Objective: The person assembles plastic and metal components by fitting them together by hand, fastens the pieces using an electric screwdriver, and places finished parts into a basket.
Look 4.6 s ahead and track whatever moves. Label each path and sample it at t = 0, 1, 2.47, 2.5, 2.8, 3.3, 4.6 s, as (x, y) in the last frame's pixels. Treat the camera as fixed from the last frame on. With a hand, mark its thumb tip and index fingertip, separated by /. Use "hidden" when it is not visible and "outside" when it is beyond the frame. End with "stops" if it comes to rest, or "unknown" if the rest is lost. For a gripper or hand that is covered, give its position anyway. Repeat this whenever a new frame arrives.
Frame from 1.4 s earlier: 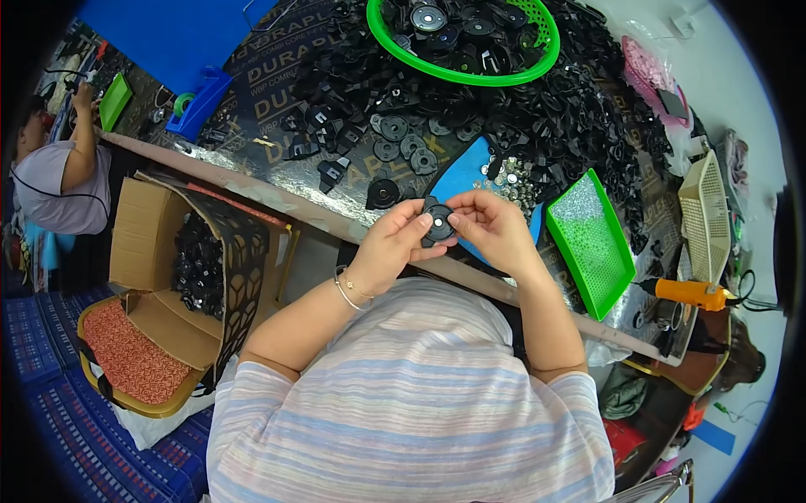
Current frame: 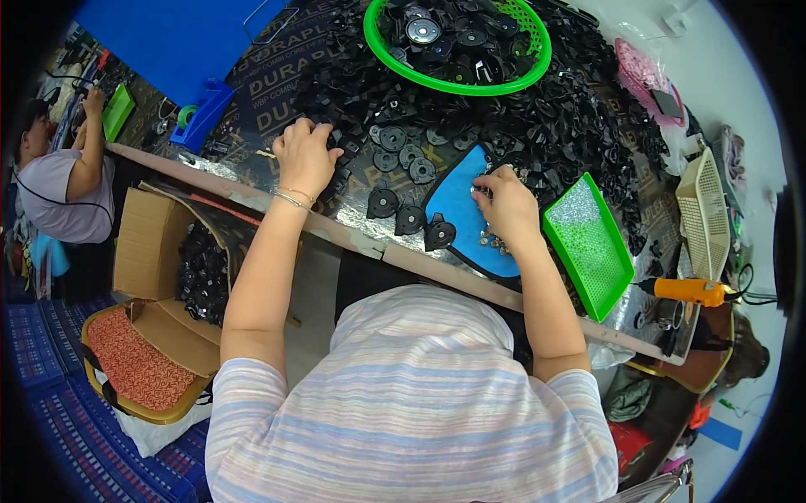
black plastic base piece: hidden (436, 220) (439, 224) (439, 224) (435, 223) (434, 221) (439, 185)
round black disc: (422, 170) (422, 170) (451, 221) (451, 221) (446, 221) (443, 218) (443, 183)
small silver metal pin: hidden (441, 217) (450, 222) (450, 222) (445, 221) (443, 218) (443, 183)
left hand: (337, 149)/(328, 132) (428, 203)/(437, 202) (423, 207)/(439, 206) (423, 207)/(439, 205) (419, 207)/(435, 203) (418, 205)/(435, 202) (302, 166)/(295, 151)
right hand: (479, 196)/(479, 185) (447, 219)/(448, 210) (450, 244)/(451, 202) (450, 245)/(452, 203) (446, 249)/(449, 200) (444, 245)/(443, 200) (445, 201)/(450, 166)

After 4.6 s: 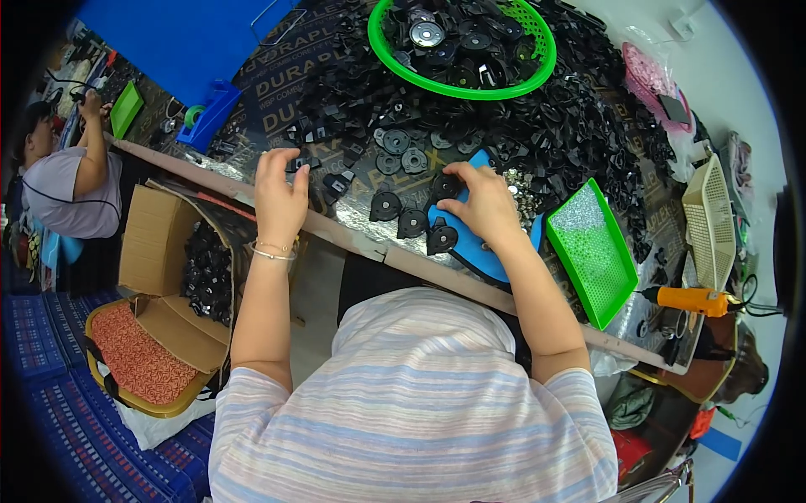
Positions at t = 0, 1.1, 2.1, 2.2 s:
black plastic base piece: (302, 163) (435, 216) (431, 225) (430, 225)
small silver metal pin: hidden (484, 212) (435, 224) (435, 224)
left hand: (306, 168)/(299, 152) (413, 205)/(434, 198) (420, 223)/(429, 214) (417, 222)/(428, 214)
right hand: (448, 204)/(454, 170) (494, 207)/(495, 202) (445, 223)/(445, 213) (444, 219)/(444, 209)

